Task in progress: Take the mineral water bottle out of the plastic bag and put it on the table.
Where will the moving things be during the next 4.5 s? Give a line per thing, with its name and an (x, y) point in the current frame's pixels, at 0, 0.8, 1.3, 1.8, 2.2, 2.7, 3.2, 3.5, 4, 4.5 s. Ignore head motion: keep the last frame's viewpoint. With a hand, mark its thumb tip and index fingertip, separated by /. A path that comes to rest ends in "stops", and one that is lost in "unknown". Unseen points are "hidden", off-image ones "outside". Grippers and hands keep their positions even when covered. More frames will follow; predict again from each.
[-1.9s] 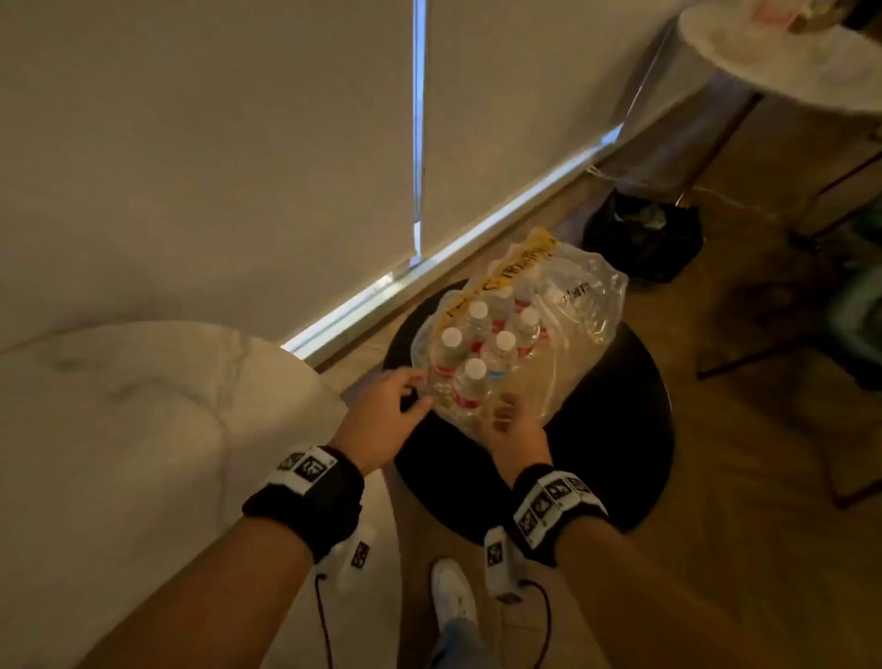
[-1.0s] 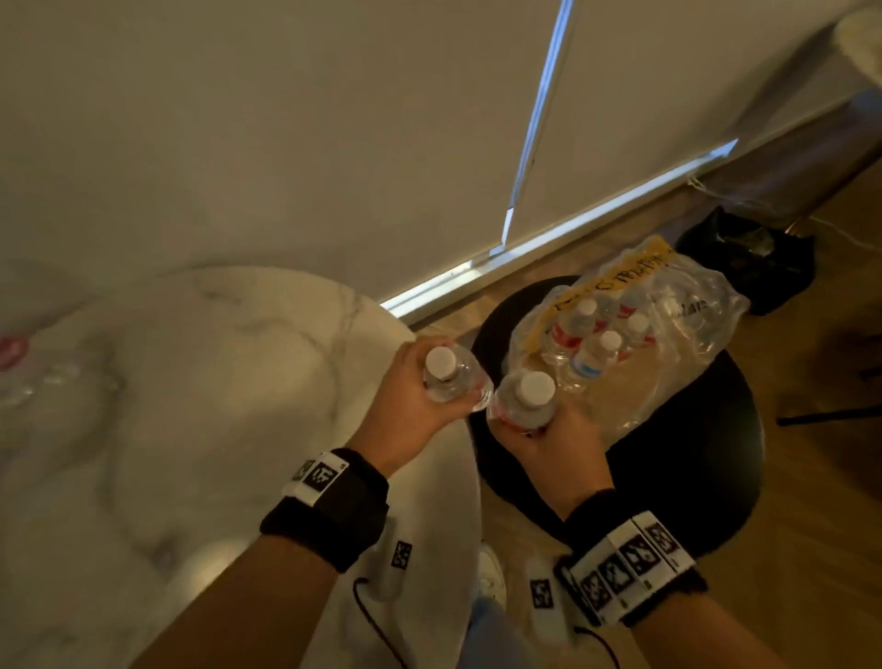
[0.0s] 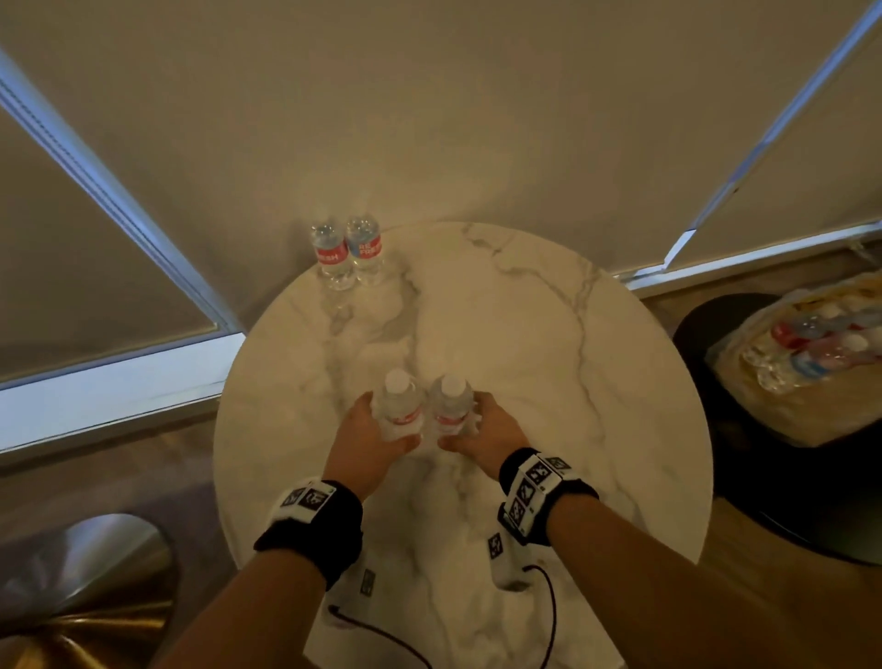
small water bottle with red label: (792, 331) (792, 331) (792, 334) (806, 331) (597, 440) (431, 453) (436, 462) stops
small water bottle with red and blue label: (821, 361) (821, 361) (820, 362) (847, 363) (650, 458) (485, 448) stops
left hand: (421, 439)/(395, 407) (787, 354)/(775, 353) (812, 356)/(806, 321) (837, 357)/(826, 316) (638, 467)/(610, 427) (466, 471)/(432, 441) (486, 526)/(472, 534) (677, 454)/(665, 466) (849, 331)/(838, 325) (864, 350)/(842, 321)
right hand: (436, 442)/(466, 400) (802, 354)/(806, 370) (790, 364)/(806, 360) (818, 368)/(819, 353) (630, 484)/(635, 444) (466, 483)/(483, 440) (589, 479)/(592, 476) (785, 410)/(781, 418) (829, 342)/(838, 346) (842, 363)/(848, 354)

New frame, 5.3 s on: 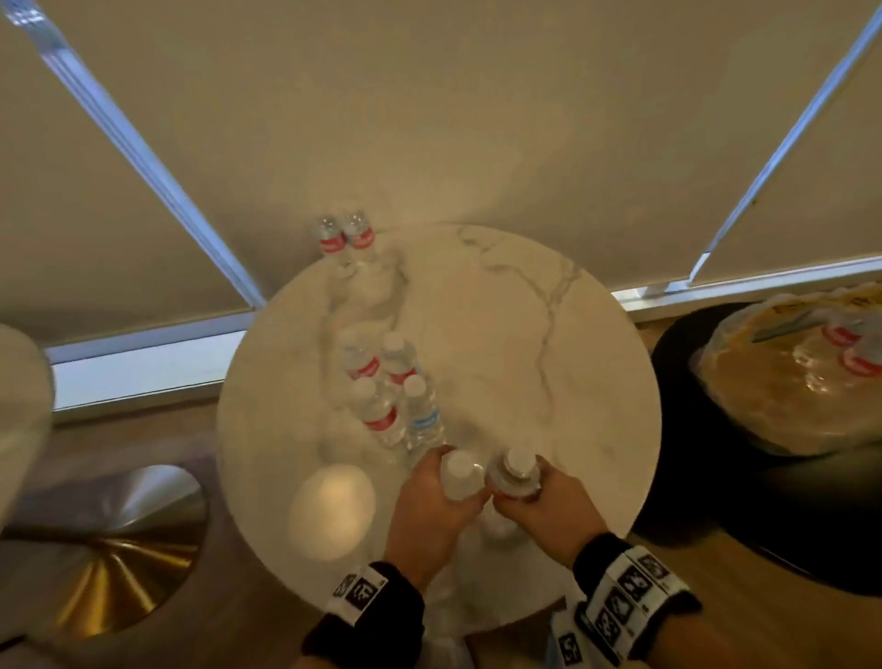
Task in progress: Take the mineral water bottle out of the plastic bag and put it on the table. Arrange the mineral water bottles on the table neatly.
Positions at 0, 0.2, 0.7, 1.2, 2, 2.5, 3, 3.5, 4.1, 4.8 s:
small water bottle with red label: (400, 364) (400, 364) (400, 364) (400, 364) (400, 364) (400, 364) (400, 364) (400, 364) (400, 364) (413, 349)
small water bottle with red label: (462, 475) (393, 470) (386, 470) hidden hidden hidden (384, 463) stops
small water bottle with red label: (515, 473) (444, 463) (427, 454) stops
small water bottle with red label: (831, 338) (831, 338) (831, 338) (831, 338) (833, 343) (799, 385) (716, 409) (456, 515) (437, 524) (437, 524)
small water bottle with red label: (861, 360) (861, 360) (861, 360) (861, 360) (868, 358) (849, 393) (794, 406) (505, 496) (481, 506) (481, 506)
clear plastic bag with yellow strip: (799, 370) (799, 370) (799, 370) (799, 370) (799, 370) (789, 419) (784, 405) stops
left hand: (493, 492)/(471, 462) (416, 484)/(391, 453) (403, 505)/(374, 492) (646, 446)/(628, 459) (879, 333)/(869, 322) (820, 386)/(824, 366) (805, 412)/(768, 374) (483, 524)/(453, 483) (411, 566)/(389, 517) (365, 316)/(359, 311)
right hand: (494, 498)/(508, 471) (421, 487)/(438, 459) (427, 483)/(453, 451) (756, 387)/(745, 400) (859, 348)/(870, 352) (852, 398)/(853, 363) (792, 403)/(801, 373) (478, 522)/(490, 475) (510, 462)/(507, 436) (401, 321)/(413, 312)

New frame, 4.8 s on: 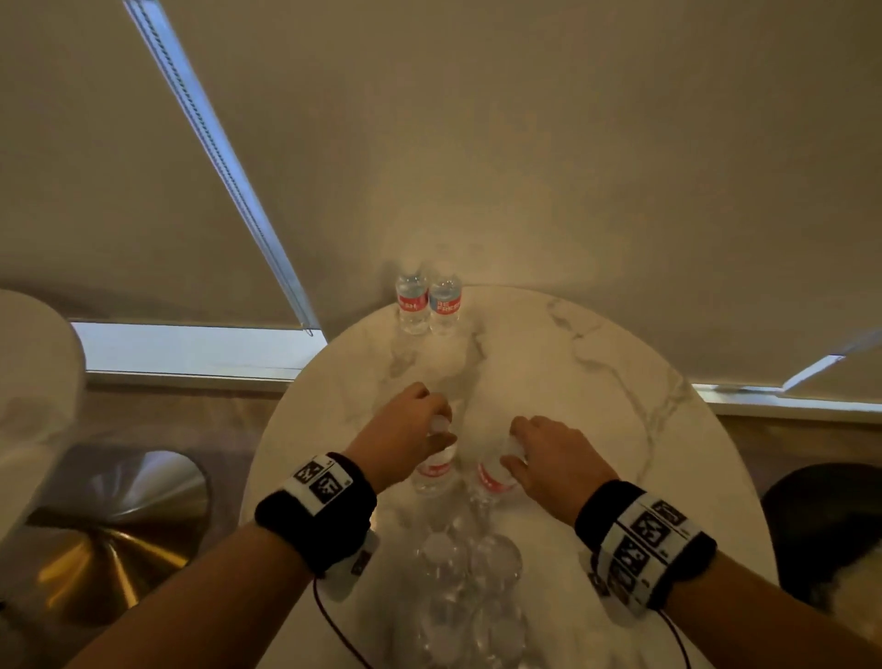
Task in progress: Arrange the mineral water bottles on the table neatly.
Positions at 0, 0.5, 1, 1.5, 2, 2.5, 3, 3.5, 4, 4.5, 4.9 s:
small water bottle with red label: (436, 458) (481, 317) (475, 310) (474, 300) stops
small water bottle with red label: (496, 472) (521, 320) (508, 307) stops
small water bottle with red label: (442, 557) (442, 557) (442, 557) (442, 557) (435, 518) (407, 344) (404, 328) (403, 322) (398, 314) stops
small water bottle with red and blue label: (495, 563) (495, 563) (495, 563) (495, 563) (488, 511) (454, 342) (436, 327) stops
small water bottle with red label: (444, 624) (444, 624) (444, 624) (444, 624) (444, 624) hidden hidden hidden (435, 636) (468, 465) (483, 339)
small water bottle with red label: (500, 630) (500, 630) (500, 630) (500, 630) (500, 630) hidden hidden hidden (503, 633) (523, 462) (519, 344)
left hand: (457, 436)/(448, 421) (494, 293)/(495, 280) (487, 287)/(479, 264) (442, 424)/(441, 418) (443, 516)/(442, 482) (405, 323)/(412, 308) (403, 308)/(414, 293) (397, 320)/(389, 287) outside/(461, 616) (471, 462)/(477, 432) (483, 326)/(496, 312)
right hand: (501, 456)/(513, 440) (531, 296)/(532, 286) (515, 292)/(518, 264) (486, 455)/(488, 442) (489, 510)/(482, 482) (455, 333)/(445, 315) (452, 312)/(434, 314) (455, 326)/(450, 299) outside/(480, 630) (522, 457)/(538, 442) (522, 330)/(524, 314)

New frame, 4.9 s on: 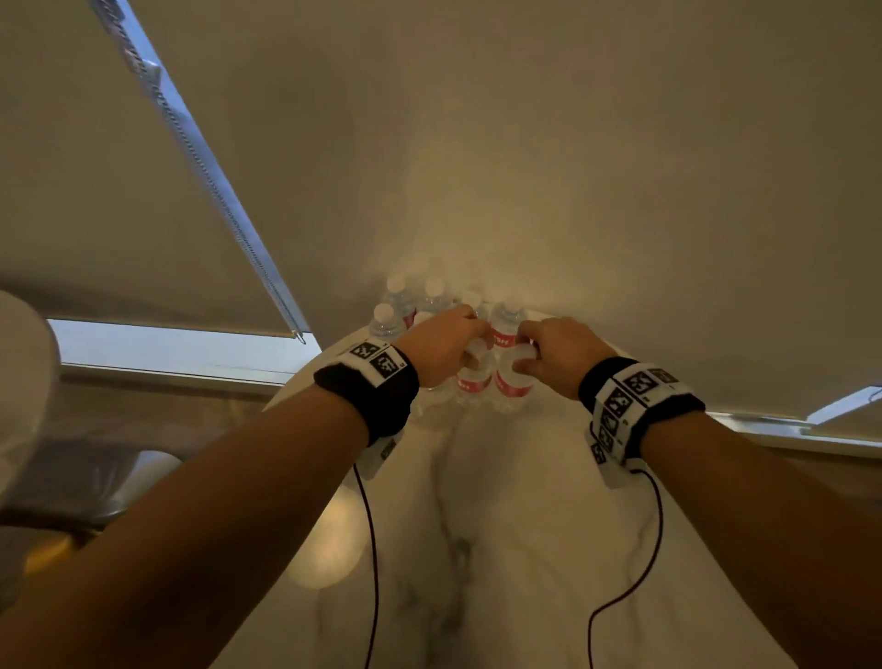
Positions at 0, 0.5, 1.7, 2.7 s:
small water bottle with red label: (474, 370) (465, 356) stops
small water bottle with red label: (514, 377) (501, 358) (498, 351) (498, 351)
small water bottle with red label: outside outside outside (511, 419)
small water bottle with red label: outside outside outside (544, 356)
left hand: (471, 360)/(487, 344) (461, 338)/(476, 325) outside (537, 419)/(543, 393)
right hand: (514, 367)/(518, 347) (504, 344)/(503, 323) outside (561, 339)/(565, 322)

